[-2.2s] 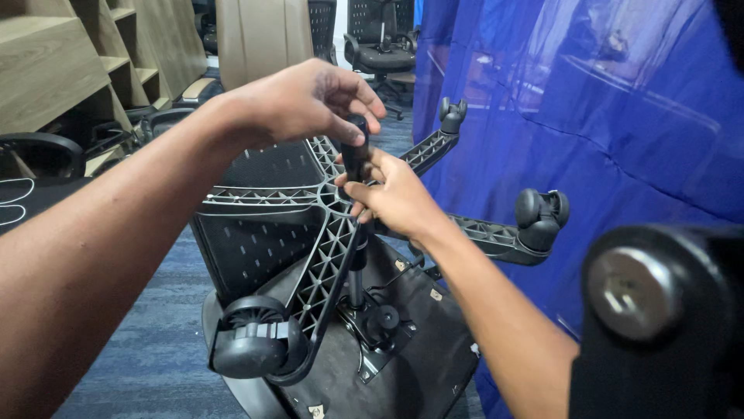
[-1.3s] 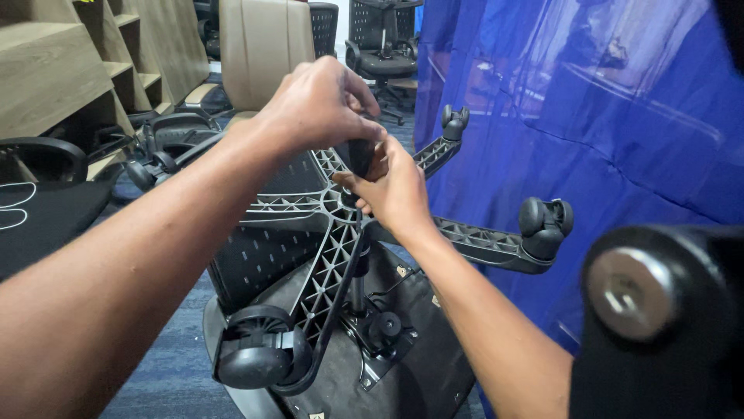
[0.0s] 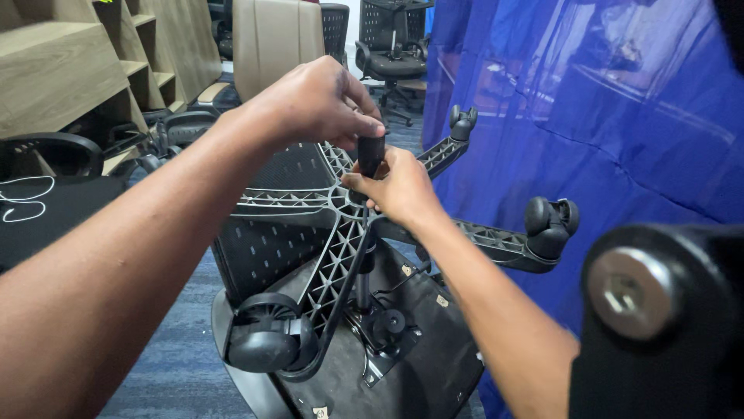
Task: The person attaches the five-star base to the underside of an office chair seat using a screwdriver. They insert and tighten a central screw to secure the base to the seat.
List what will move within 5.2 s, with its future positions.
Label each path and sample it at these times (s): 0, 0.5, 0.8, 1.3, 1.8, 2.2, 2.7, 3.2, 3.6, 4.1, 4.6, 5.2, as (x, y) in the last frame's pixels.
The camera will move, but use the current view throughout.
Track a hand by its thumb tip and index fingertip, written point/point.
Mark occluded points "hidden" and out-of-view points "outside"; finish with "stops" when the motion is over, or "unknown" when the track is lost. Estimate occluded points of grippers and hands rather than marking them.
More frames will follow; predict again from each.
left hand: (374, 132)/(371, 123) (370, 125)/(353, 120) (360, 139)/(377, 126) (369, 135)/(376, 124) (376, 141)/(359, 130) (379, 137)/(376, 128) (362, 143)/(386, 118) (375, 141)/(373, 125) (373, 139)/(363, 127) (382, 138)/(362, 130) (379, 148)/(382, 138) (380, 151)/(377, 135)
right hand: (345, 182)/(362, 174) (344, 184)/(365, 175) (357, 179)/(352, 162) (348, 187)/(357, 178) (347, 191)/(374, 189) (348, 187)/(355, 182) (351, 187)/(351, 179) (345, 186)/(351, 168) (348, 192)/(362, 183) (349, 195)/(367, 182) (354, 200)/(355, 187) (349, 195)/(365, 183)

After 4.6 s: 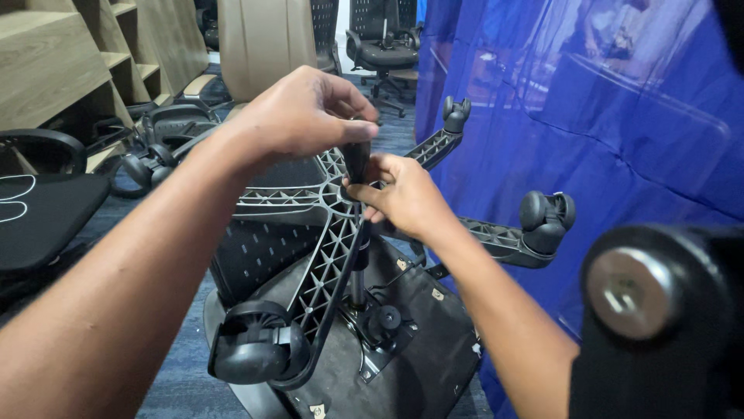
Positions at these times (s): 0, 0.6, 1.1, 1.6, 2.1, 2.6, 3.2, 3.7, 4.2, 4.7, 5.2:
black-handled screwdriver: (356, 162) (357, 161) (356, 157) (362, 160) (361, 164) (360, 169) (359, 151) (361, 151) (365, 154) (370, 156) (372, 150)
left hand: (369, 136)/(372, 126) (370, 140)/(367, 123) (358, 139)/(371, 113) (366, 139)/(385, 107) (368, 133)/(374, 114) (381, 143)/(374, 136) (364, 122)/(362, 114) (372, 125)/(371, 113) (362, 132)/(384, 116) (368, 129)/(387, 94) (384, 133)/(386, 112)
right hand: (345, 191)/(346, 178) (340, 186)/(356, 173) (348, 185)/(343, 171) (338, 190)/(339, 183) (343, 198)/(356, 180) (340, 195)/(362, 191) (339, 177)/(366, 172) (342, 176)/(361, 166) (357, 177)/(352, 162) (364, 175)/(362, 157) (352, 169)/(374, 149)

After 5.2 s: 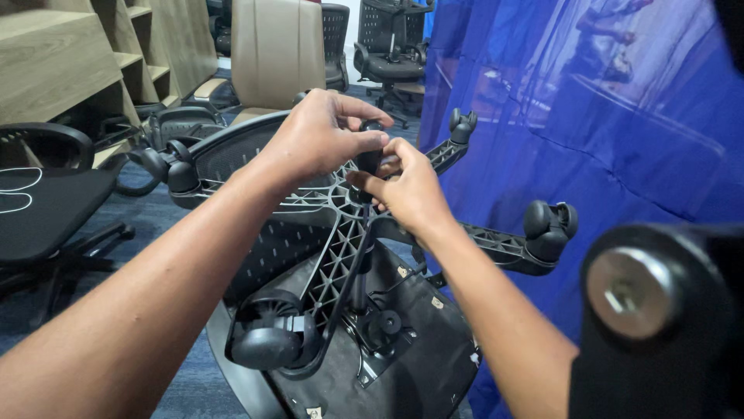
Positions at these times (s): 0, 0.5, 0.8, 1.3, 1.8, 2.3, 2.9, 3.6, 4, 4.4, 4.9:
black-handled screwdriver: (369, 162) (368, 160) (381, 154) (379, 149) (395, 150) (412, 143) (412, 151) (401, 152) (408, 153) (404, 153) (396, 147)
five-star chair base with casters: (357, 199) (357, 199) (376, 206) (379, 196) (389, 202) (385, 180) (373, 172) (369, 184) (367, 178) (367, 175) (370, 172)
black mesh-back office chair with worn seat: (346, 312) (346, 312) (346, 312) (346, 312) (346, 312) (346, 312) (346, 312) (346, 312) (346, 312) (351, 279) (367, 282)
left hand: (380, 146)/(382, 126) (373, 153)/(370, 117) (349, 294)/(334, 274) (403, 277)/(382, 272) (285, 234)/(258, 207) (279, 243)/(302, 202) (281, 219)/(312, 189) (281, 204)/(318, 180) (286, 205)/(320, 182) (305, 200)/(309, 170) (327, 244)/(329, 240)
right hand: (349, 180)/(370, 161) (364, 176)/(369, 165) (371, 175)/(377, 162) (367, 177)/(364, 151) (381, 182)/(384, 168) (397, 172)/(397, 157) (391, 169)/(401, 161) (376, 172)/(385, 173) (388, 173)/(397, 169) (382, 174)/(389, 175) (376, 166)/(383, 154)

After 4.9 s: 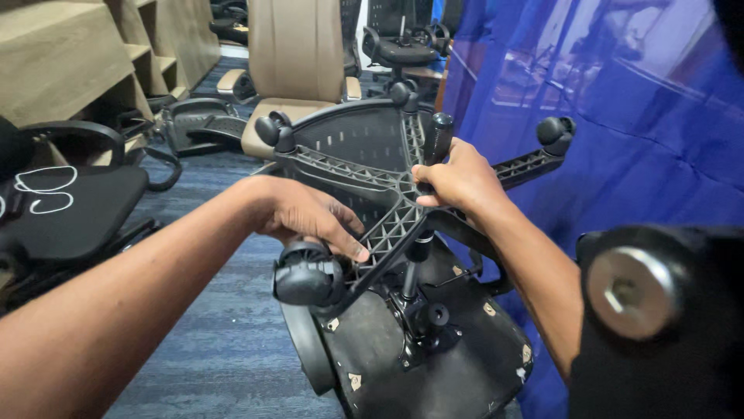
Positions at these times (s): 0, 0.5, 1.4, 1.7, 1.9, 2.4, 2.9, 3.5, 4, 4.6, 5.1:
black-handled screwdriver: (435, 151) (420, 133) (386, 136) (373, 136) (374, 143) (382, 138) (415, 140) (407, 114) (434, 62) (409, 121) (358, 201)
five-star chair base with casters: (423, 190) (420, 185) (421, 195) (411, 202) (412, 210) (416, 213) (411, 206) (405, 180) (427, 184) (438, 177) (399, 154)
black mesh-back office chair with worn seat: (401, 293) (402, 283) (399, 285) (393, 286) (398, 293) (392, 283) (366, 255) (362, 228) (380, 231) (362, 217) (362, 217)
left hand: (365, 258)/(361, 247) (313, 266)/(317, 236) (252, 220)/(284, 188) (238, 220)/(273, 188) (237, 223)/(271, 192) (249, 196)/(280, 176) (315, 163)/(331, 137) (355, 168)/(374, 150) (374, 157)/(395, 145) (393, 143)/(418, 136) (391, 154)/(407, 161)
right hand: (413, 172)/(419, 158) (403, 155)/(421, 147) (377, 152)/(373, 153) (365, 156)/(367, 161) (362, 163)/(362, 168) (369, 156)/(371, 162) (398, 149)/(404, 159) (387, 123)/(393, 129) (417, 58)/(425, 70) (393, 113)/(394, 138) (345, 201)/(358, 200)

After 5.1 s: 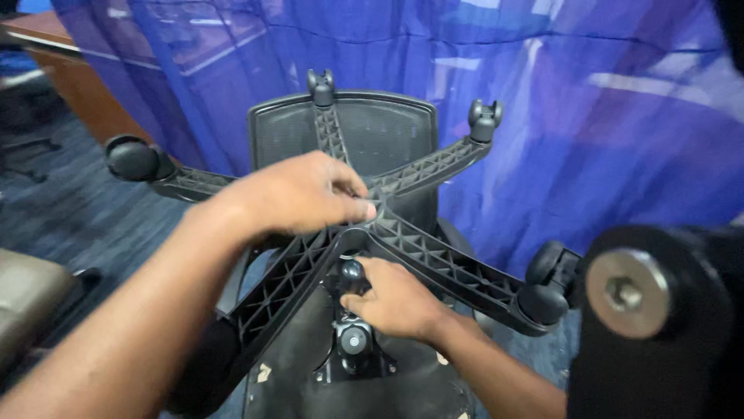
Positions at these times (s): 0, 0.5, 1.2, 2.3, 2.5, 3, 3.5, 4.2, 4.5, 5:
black-handled screwdriver: (352, 285) (357, 301) (372, 300) (386, 308) (372, 307) (366, 292) (366, 294) (362, 297) (360, 299) (357, 301)
left hand: (366, 213)/(361, 202) (338, 324)/(355, 293) (334, 333)/(345, 309) (351, 336)/(358, 310) (370, 336)/(372, 312) (366, 325)/(370, 315) (357, 330)/(365, 315) (367, 328)/(372, 315) (373, 326)/(371, 316) (366, 329)/(369, 324)
right hand: (346, 302)/(344, 284) (354, 319)/(354, 296) (361, 320)/(375, 311) (371, 317)/(387, 309) (353, 321)/(379, 310) (360, 304)/(361, 286) (341, 300)/(375, 285) (359, 298)/(385, 293) (353, 298)/(390, 307) (362, 315)/(373, 273)

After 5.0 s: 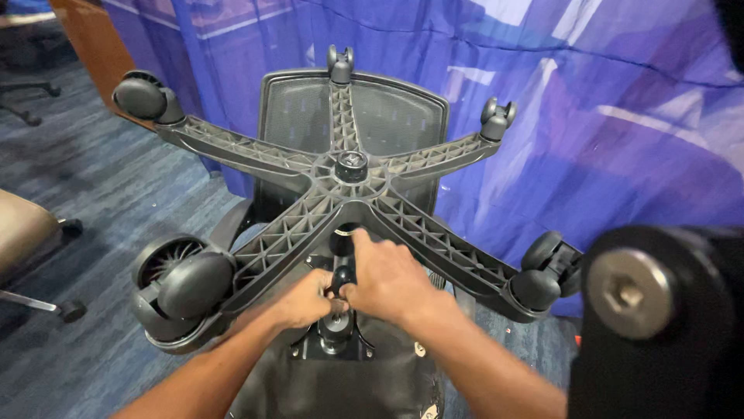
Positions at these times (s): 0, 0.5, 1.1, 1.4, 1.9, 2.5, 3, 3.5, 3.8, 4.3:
black-handled screwdriver: (342, 279) (343, 260) hidden hidden hidden hidden hidden hidden hidden (356, 270)
left hand: (346, 310)/(349, 305) (352, 301)/(344, 290) (353, 301)/(358, 281) (356, 319)/(358, 284) (357, 321)/(361, 289) (362, 309)/(359, 282) (359, 289)/(361, 267) (345, 272)/(356, 251) (349, 276)/(366, 253) (350, 277)/(343, 249)
right hand: (346, 290)/(362, 251) (333, 273)/(348, 248) (342, 288)/(365, 280) (345, 282)/(369, 291) (344, 293)/(367, 287) (358, 273)/(379, 271) (363, 283)/(368, 270) (360, 258)/(376, 265) (352, 263)/(371, 262) (343, 267)/(368, 267)

